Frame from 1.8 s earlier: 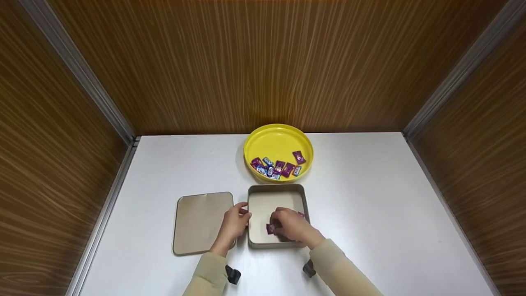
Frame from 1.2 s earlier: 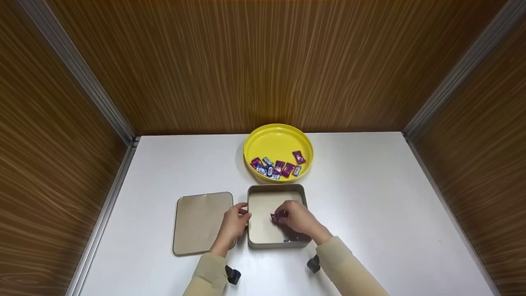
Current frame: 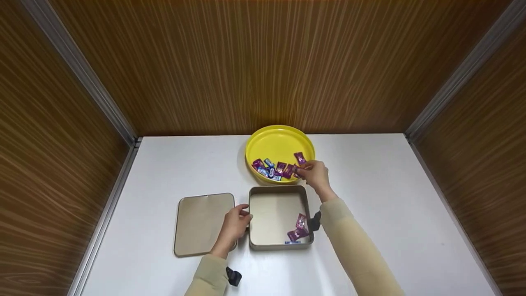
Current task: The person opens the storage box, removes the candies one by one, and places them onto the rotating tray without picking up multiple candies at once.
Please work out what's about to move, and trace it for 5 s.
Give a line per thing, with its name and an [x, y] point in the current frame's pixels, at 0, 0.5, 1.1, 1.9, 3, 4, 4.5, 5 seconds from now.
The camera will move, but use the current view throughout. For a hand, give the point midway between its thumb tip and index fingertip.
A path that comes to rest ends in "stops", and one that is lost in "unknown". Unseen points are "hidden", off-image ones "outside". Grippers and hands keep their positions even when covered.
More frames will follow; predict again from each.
purple wrapped candy: [296, 234] [296, 234] [296, 234] [296, 234] [292, 235] [291, 227] [289, 222] [290, 214]
right hand: [304, 168] [306, 162] [307, 167] [294, 201] [294, 226] [292, 221] [289, 218] [290, 209]

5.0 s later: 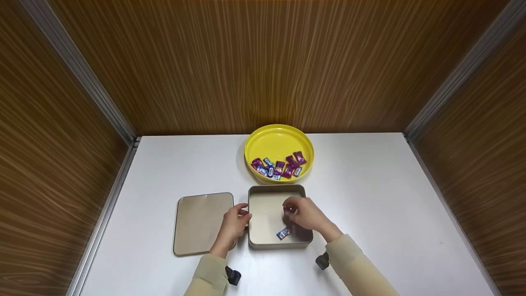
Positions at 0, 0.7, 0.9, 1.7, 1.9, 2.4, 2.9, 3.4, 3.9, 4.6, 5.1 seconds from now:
purple wrapped candy: [289, 213] [293, 196] [295, 186] [294, 171] [291, 173] stops
right hand: [290, 208] [301, 189] [303, 181] [306, 168] [305, 167] [306, 170] [300, 184] [291, 203] [287, 218] [288, 231] [288, 227]

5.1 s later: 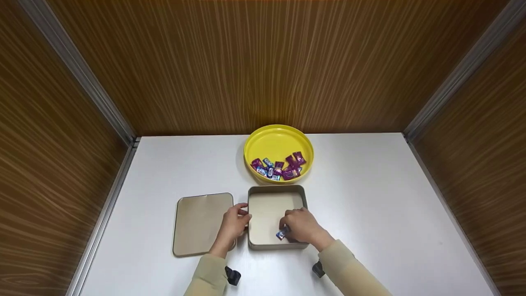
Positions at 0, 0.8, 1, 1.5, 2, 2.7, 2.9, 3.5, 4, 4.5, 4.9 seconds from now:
blue and white wrapped candy: [283, 234] [284, 233] [284, 232] [282, 230] [282, 228] [289, 197] [293, 182] [296, 170] [291, 153] [287, 145] [287, 145]
right hand: [288, 227] [290, 226] [290, 224] [289, 225] [287, 222] [297, 195] [302, 181] [304, 169] [302, 165] [298, 174] [287, 200]

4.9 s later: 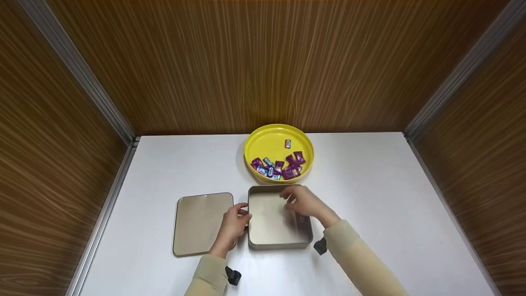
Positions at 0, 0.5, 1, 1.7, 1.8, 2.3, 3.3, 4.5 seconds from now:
purple wrapped candy: [301, 218] hidden hidden hidden hidden [290, 220] [288, 189] [283, 177]
right hand: [288, 200] [291, 213] [298, 214] [299, 218] [298, 218] [297, 216] [293, 189] [304, 172]

